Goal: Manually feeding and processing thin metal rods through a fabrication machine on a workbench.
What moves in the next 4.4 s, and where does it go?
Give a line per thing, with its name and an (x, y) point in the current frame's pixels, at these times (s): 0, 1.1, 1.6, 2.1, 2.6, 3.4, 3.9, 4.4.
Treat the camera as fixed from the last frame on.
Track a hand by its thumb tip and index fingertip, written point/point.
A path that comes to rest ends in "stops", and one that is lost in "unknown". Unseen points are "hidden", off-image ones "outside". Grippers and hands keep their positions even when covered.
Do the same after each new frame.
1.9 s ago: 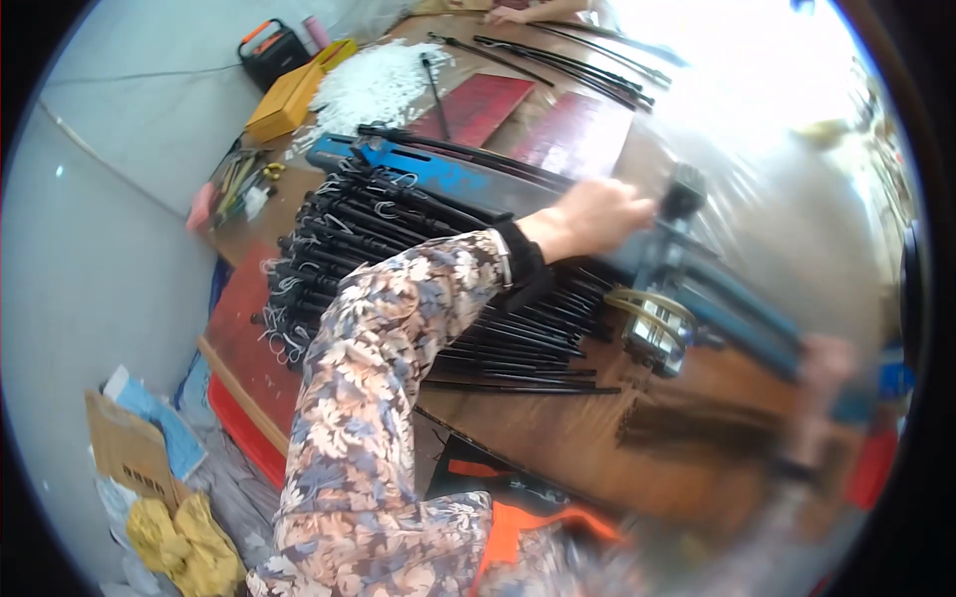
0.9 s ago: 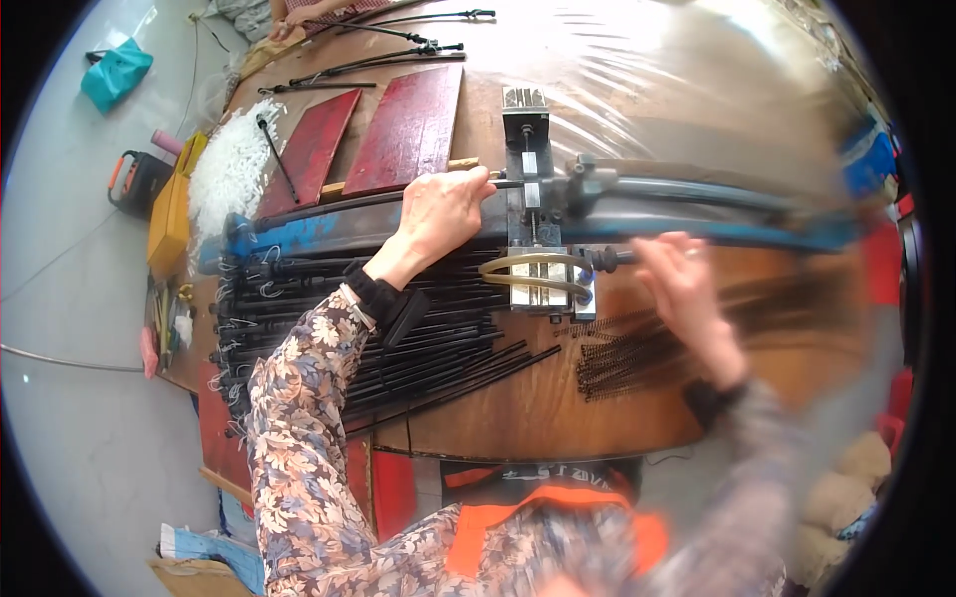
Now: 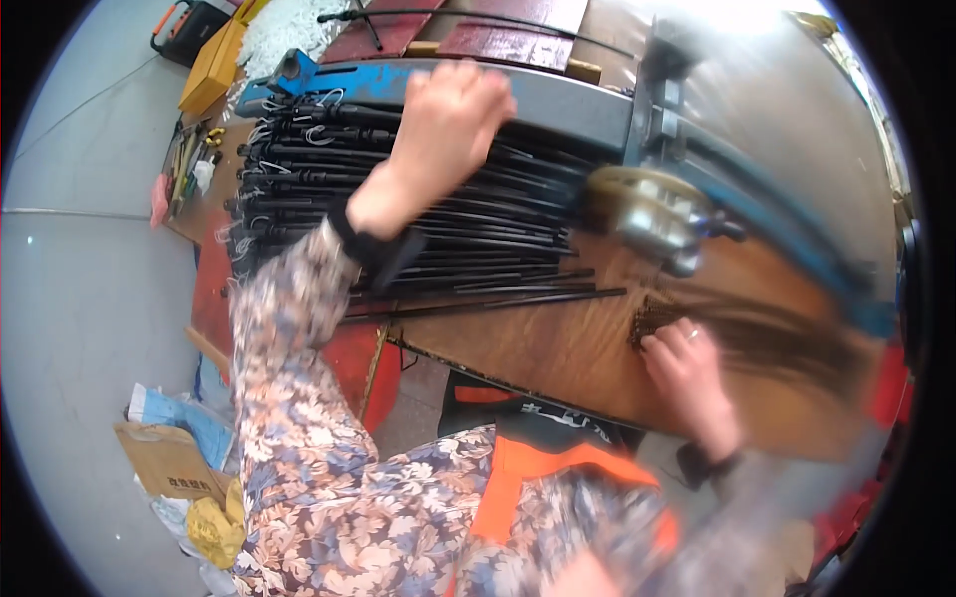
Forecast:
black rod with end fitting: (456, 307) (449, 359) (704, 192) (711, 190) (618, 146) (312, 137) (438, 83) (478, 68)
long thin coil spring: (739, 346) (749, 367) (814, 352) (812, 343) (811, 323) outside hidden hidden
metal sliding machine carriage: (660, 131) (660, 131) (660, 131) (660, 131) (660, 131) (660, 131) (863, 299) (855, 304)
left hand: (509, 122)/(500, 108) (570, 366)/(563, 349) (708, 218)/(735, 212) (719, 230)/(750, 231) (634, 181)/(686, 175) (348, 115)/(346, 101) (590, 116)/(585, 104) (661, 140)/(641, 132)
right hand: (653, 356)/(652, 345) (660, 351)/(654, 326) (780, 309)/(814, 290) (775, 296)/(813, 277) (745, 281)/(777, 249) (679, 129)/(681, 125) (855, 286)/(856, 282) (853, 299)/(855, 295)

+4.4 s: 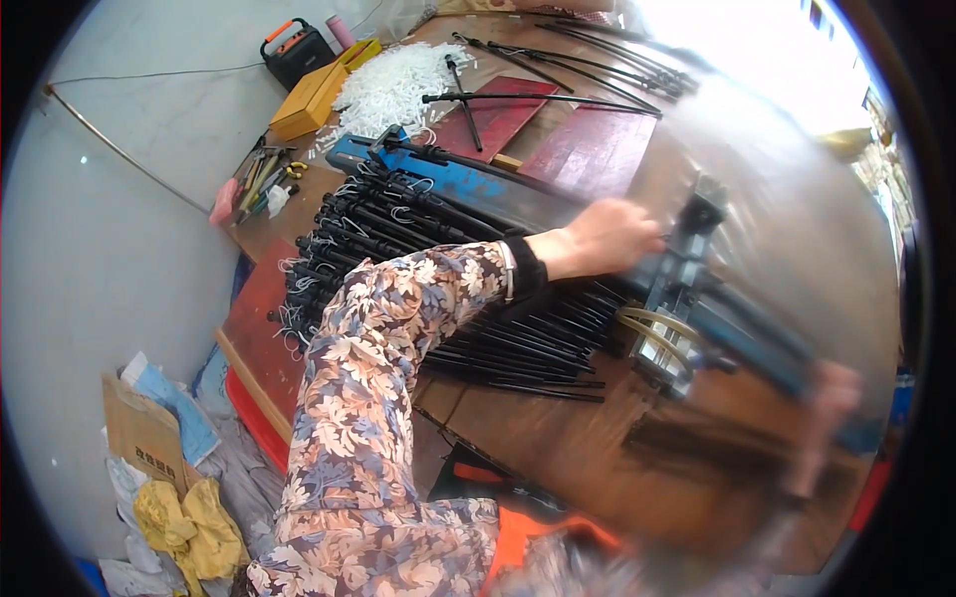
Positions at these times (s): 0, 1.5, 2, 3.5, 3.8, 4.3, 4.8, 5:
black rod with end fitting: (530, 182) (549, 160) (493, 102) hidden hidden hidden hidden hidden
black rod with end fitting: (471, 381) (471, 381) (469, 408) (478, 437) (483, 445) (469, 446) stops
black rod with end fitting: hidden (487, 389) (487, 389) (495, 426) (496, 442) (476, 440) stops
black rod with end fitting: hidden hidden hidden (413, 357) (413, 357) (413, 357) (425, 361) (463, 401)
metal sliding machine carriage: (829, 376) (691, 298) stops
left hand: (658, 250)/(644, 243) (579, 208)/(581, 193) (544, 422)/(538, 417) (535, 432)/(538, 426) (537, 456)/(543, 452) (555, 462)/(559, 451) (463, 374)/(472, 365) (519, 418)/(537, 411)
right hand: (827, 372)/(828, 367) (630, 483)/(627, 464) (625, 442)/(630, 423) (605, 447)/(609, 428) (600, 475)/(607, 456) (642, 457)/(643, 457) (636, 457)/(644, 421) (633, 447)/(643, 437)

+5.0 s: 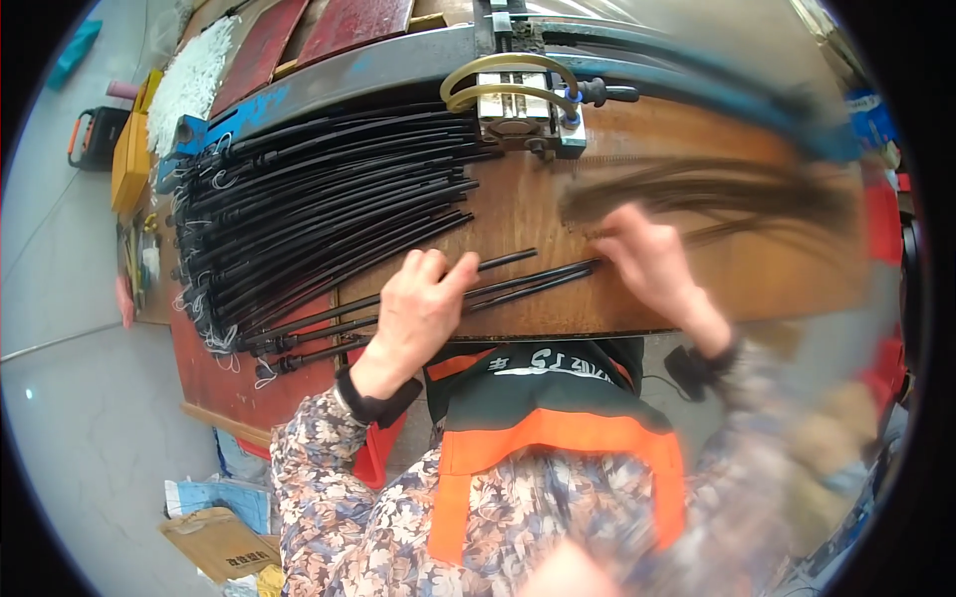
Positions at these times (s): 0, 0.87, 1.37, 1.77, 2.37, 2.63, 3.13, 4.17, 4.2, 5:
black rod with end fitting: (436, 304) (436, 304) (436, 304) (436, 304) (436, 304) (436, 304) (436, 304) (436, 304) (436, 304) (457, 309)
black rod with end fitting: (396, 294) (435, 312) (435, 310) (435, 310) (435, 310) (435, 310) (435, 310) (435, 310) (435, 310) (451, 301)
black rod with end fitting: hidden (375, 270) (371, 276) (428, 302) (452, 306) (444, 307) (451, 291) (451, 291) (451, 291) (460, 298)
black rod with end fitting: hidden hidden hidden (374, 287) (374, 287) (374, 287) (379, 289) (450, 280) (448, 282) (451, 289)
left hand: (462, 277)/(473, 260) (526, 303)/(532, 286) (466, 265)/(462, 253) (493, 283)/(489, 272) (543, 294)/(544, 284) (542, 298)/(541, 291) (454, 263)/(444, 255) (562, 292)/(554, 269) (557, 297)/(551, 271) (563, 288)/(555, 274)
right hand: (599, 245)/(604, 229) (595, 280)/(589, 259) (607, 250)/(604, 250) (583, 272)/(578, 252) (607, 279)/(590, 257) (614, 291)/(580, 266) (609, 239)/(608, 237) (610, 278)/(610, 233) (617, 277)/(618, 228) (660, 251)/(667, 248)

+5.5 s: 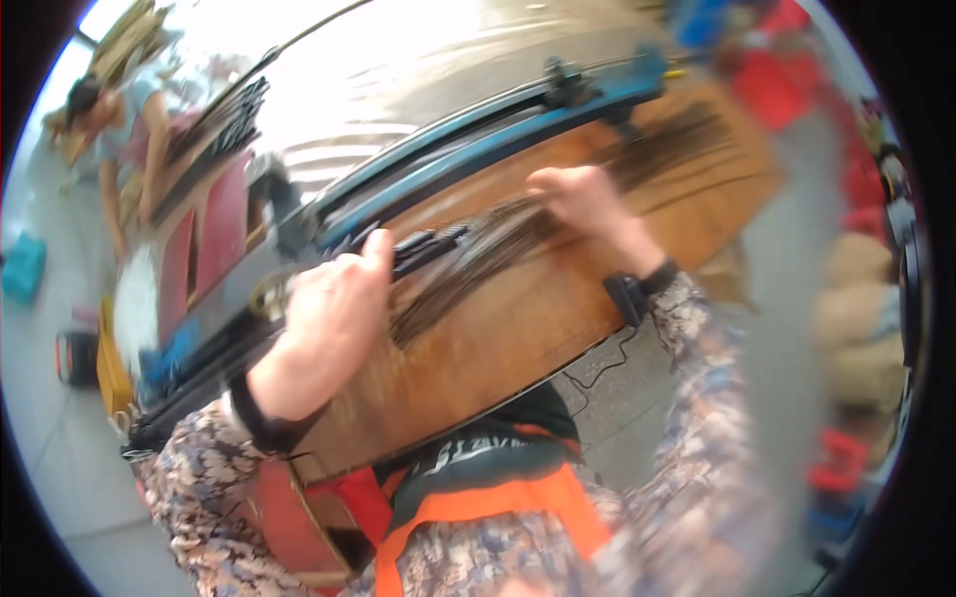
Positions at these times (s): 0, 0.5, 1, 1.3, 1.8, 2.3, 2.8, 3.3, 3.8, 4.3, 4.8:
black rod with end fitting: (299, 336) (316, 269) (290, 373) (313, 419) (347, 430) (377, 439) (377, 449) stops
black rod with end fitting: (299, 330) (314, 262) (287, 367) (310, 413) (345, 426) (372, 434) (373, 444) stops
black rod with end fitting: (296, 325) (320, 258) (286, 368) (303, 418) (336, 430) (354, 438) hidden hidden hidden hidden hidden
black rod with end fitting: (293, 321) (311, 252) (281, 359) (302, 407) (337, 420) (362, 428) (359, 430) (353, 434) stops
black rod with end fitting: (290, 316) (318, 248) (280, 360) (294, 412) (328, 424) (344, 434) (338, 436) (334, 427) (298, 387) (134, 553) hidden
long thin coil spring: (575, 187) (617, 178) (559, 215) (546, 253) (547, 272) (556, 299) (540, 303) (568, 305) (548, 302) hidden hidden
bunch of thin coil springs: (575, 201) (593, 188) (546, 226) (555, 251) (565, 270) (587, 288) stops
left hand: (364, 272)/(368, 252) (405, 226)/(415, 210) (340, 341)/(348, 324) (356, 373)/(362, 358) (376, 393)/(381, 382) (408, 395)/(401, 382) (396, 393)/(392, 381) (389, 406)/(400, 358) (340, 372)/(347, 346) (129, 570)/(117, 562) unknown
right hand: (535, 202)/(526, 172) (556, 179)/(548, 137) (479, 246)/(455, 205) (469, 302)/(457, 291) (466, 313)/(441, 273) (516, 333)/(496, 304) (496, 327)/(494, 322) (458, 369)/(451, 351) (499, 299)/(486, 267) (168, 400)/(164, 378) outside

